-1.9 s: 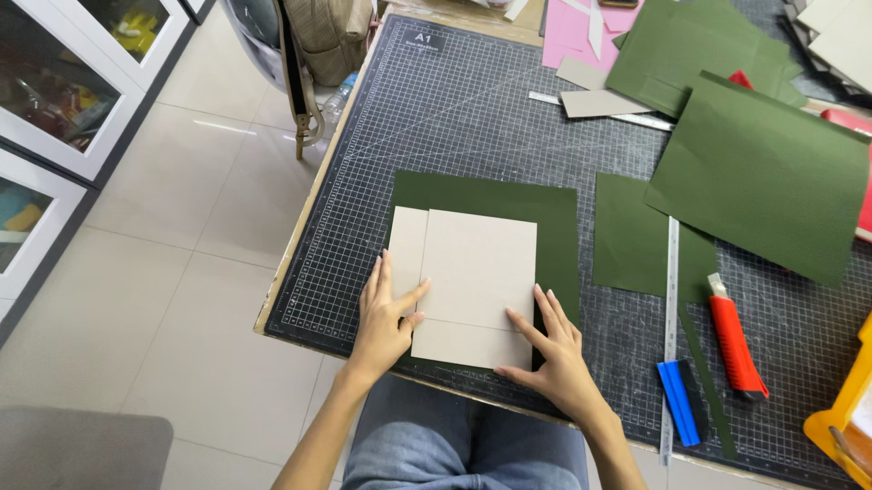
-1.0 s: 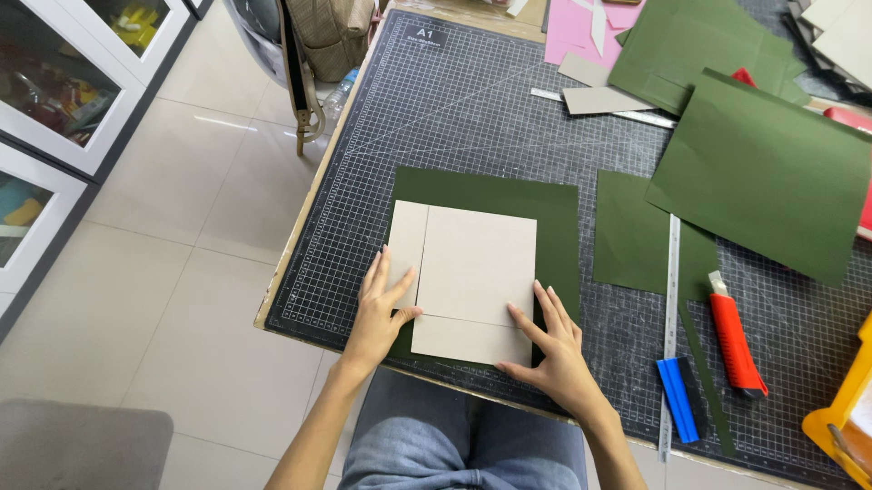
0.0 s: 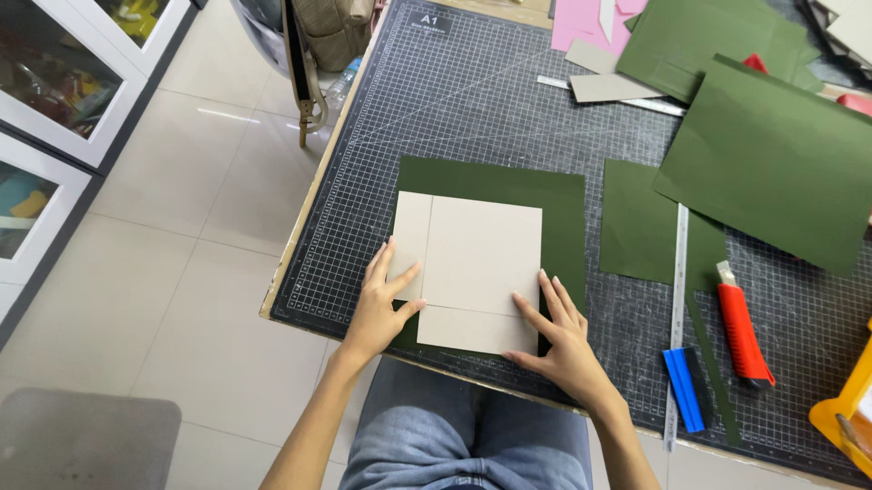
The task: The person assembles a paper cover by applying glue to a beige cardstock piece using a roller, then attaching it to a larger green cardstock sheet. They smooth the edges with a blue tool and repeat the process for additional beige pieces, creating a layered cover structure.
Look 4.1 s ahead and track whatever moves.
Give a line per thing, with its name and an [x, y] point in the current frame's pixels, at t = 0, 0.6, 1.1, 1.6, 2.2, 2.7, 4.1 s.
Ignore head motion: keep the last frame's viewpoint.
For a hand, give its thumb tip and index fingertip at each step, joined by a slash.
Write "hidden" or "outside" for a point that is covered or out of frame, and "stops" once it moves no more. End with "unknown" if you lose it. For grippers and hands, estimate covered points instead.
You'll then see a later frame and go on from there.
narrow beige cardstock strip: [477, 331] [477, 331] [477, 332] [482, 337] [556, 293] [561, 271] [555, 272]
left hand: [425, 306]/[421, 266] [427, 303]/[425, 268] [426, 298]/[430, 263] [433, 299]/[431, 267] [434, 302]/[449, 262] [446, 307]/[451, 262] [423, 297]/[427, 267]
right hand: [508, 358]/[513, 298] [509, 357]/[514, 298] [481, 375]/[485, 331] [465, 385]/[489, 320] [561, 313]/[584, 277] [534, 265]/[582, 251] [532, 306]/[542, 286]

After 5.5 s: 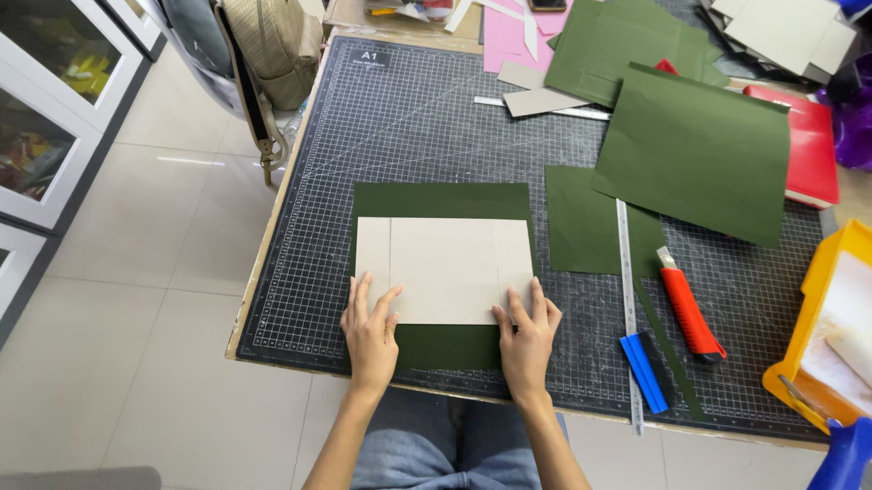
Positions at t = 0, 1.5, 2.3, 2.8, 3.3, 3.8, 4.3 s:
narrow beige cardstock strip: [373, 269] [395, 262] stops
white glue roller with blue handle: [847, 414] outside outside outside outside outside hidden
left hand: [395, 313]/[399, 289] [833, 438]/[833, 425] [826, 436]/[833, 419] [822, 431]/[823, 418] [830, 439]/[830, 426] [845, 463]/[849, 442] [393, 399]/[408, 374]
right hand: [496, 313]/[509, 295] outside outside outside outside outside unknown

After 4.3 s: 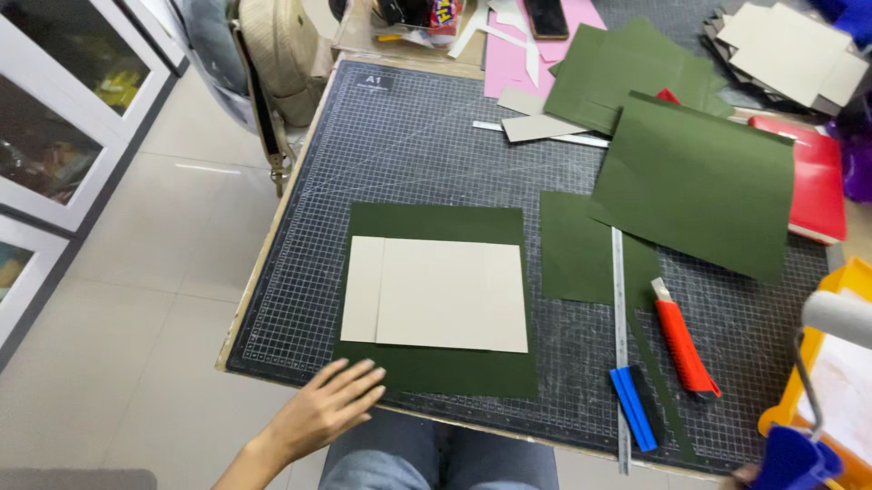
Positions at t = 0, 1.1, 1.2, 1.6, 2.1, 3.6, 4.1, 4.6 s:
white glue roller with blue handle: hidden [601, 318] [604, 315] [605, 333] [531, 332] [506, 327] [501, 271] [518, 315]
left hand: [369, 415]/[386, 391] [357, 391]/[348, 368] [370, 392]/[354, 365] [505, 379]/[496, 337] [513, 386]/[494, 340] [519, 408]/[503, 349] [519, 408]/[497, 339] [520, 409]/[495, 337]

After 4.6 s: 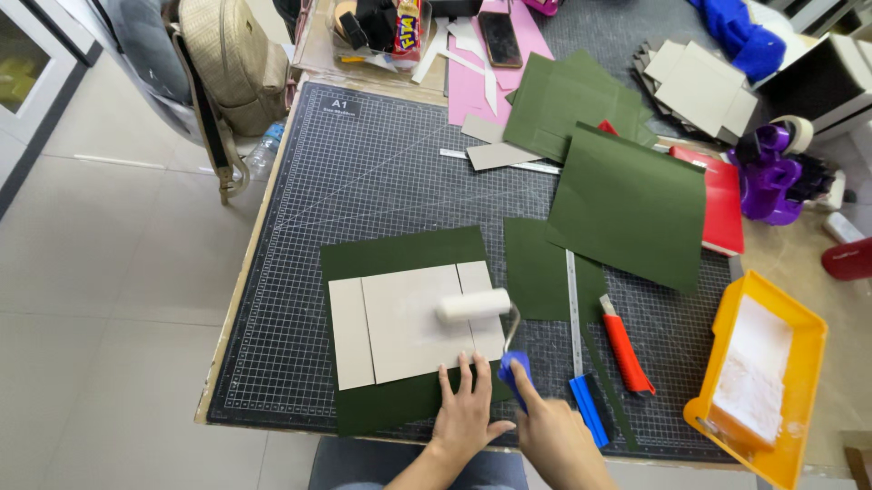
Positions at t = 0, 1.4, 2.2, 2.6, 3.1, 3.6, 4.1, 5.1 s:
white glue roller with blue handle: [508, 344] [508, 389] [487, 330] [469, 346] [420, 328] [413, 384] [372, 326] [422, 436]
left hand: [508, 427]/[483, 362] [405, 424]/[384, 383] [394, 430]/[378, 389] [397, 442]/[381, 392] [389, 438]/[383, 388] [382, 418]/[385, 384] [386, 421]/[386, 391] [362, 320]/[375, 312]
right hand: [513, 398]/[509, 344] [525, 487]/[525, 426] [506, 413]/[498, 364] [481, 429]/[467, 368] [442, 420]/[433, 360] [424, 447]/[410, 376] [389, 425]/[387, 358] outside/[419, 461]

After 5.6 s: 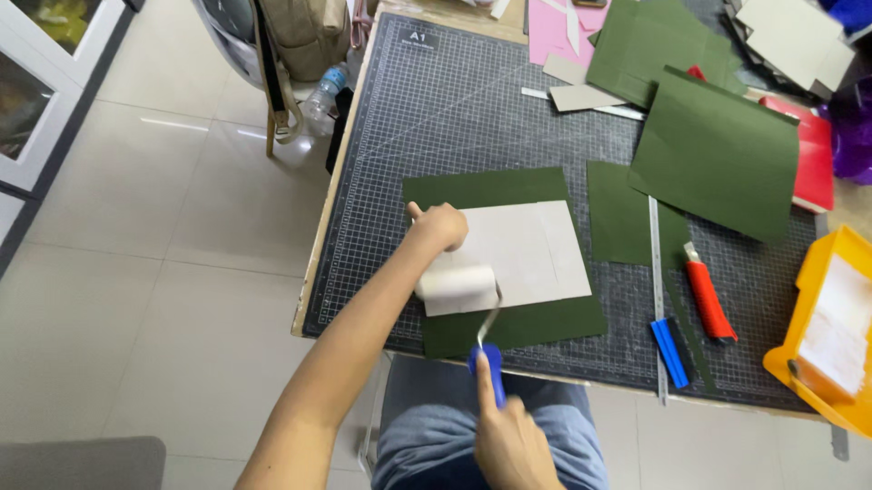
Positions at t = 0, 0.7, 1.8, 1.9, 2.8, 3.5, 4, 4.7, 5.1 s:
white glue roller with blue handle: [482, 333] [517, 294] [537, 264] [561, 261] [582, 262] [604, 373] [543, 267] [538, 297] [470, 273]
left hand: [437, 241]/[444, 246] [442, 241]/[439, 238] [441, 241]/[444, 243] [441, 241]/[445, 243] [439, 251]/[445, 261] [536, 256]/[542, 258] [443, 324]/[463, 303] [453, 338]/[462, 317] [430, 340]/[448, 313]
right hand: [493, 431]/[485, 364] [584, 317]/[546, 298] [597, 275]/[560, 269] [616, 275]/[580, 269] [589, 321]/[588, 287] [621, 430]/[620, 391] [538, 319]/[541, 283] [547, 377]/[552, 330] [472, 351]/[481, 303]

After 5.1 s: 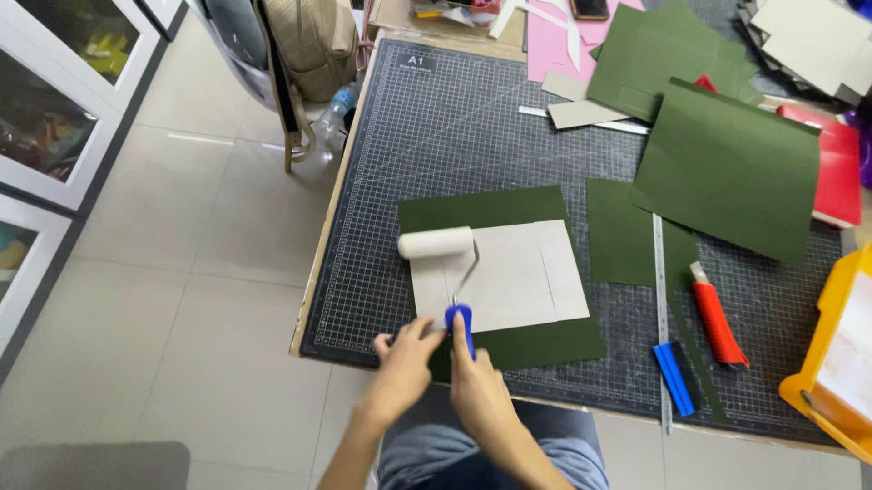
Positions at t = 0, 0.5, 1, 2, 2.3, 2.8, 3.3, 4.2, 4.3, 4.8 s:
narrow beige cardstock strip: [560, 271] [560, 271] [560, 271] [560, 271] [560, 271] [563, 276] [565, 276] [612, 302] [601, 299] [553, 315]
white glue roller with blue handle: [456, 293] [492, 391] [520, 292] outside outside stops
left hand: [419, 359]/[437, 332] [449, 270]/[455, 272] [429, 272]/[444, 249] [472, 309]/[490, 292] [531, 322]/[536, 312] [537, 325]/[536, 308] [532, 326]/[538, 310] [589, 368]/[591, 343] [569, 368]/[570, 332] [499, 310]/[527, 282]
right hand: [458, 370]/[467, 323] [509, 469]/[506, 417] [518, 354]/[524, 313] [843, 477]/outside [666, 345]/[671, 321] [586, 279]/[581, 274] [584, 277]/[574, 281] [623, 308]/[605, 306] [669, 306]/[645, 291] [602, 367]/[607, 333]

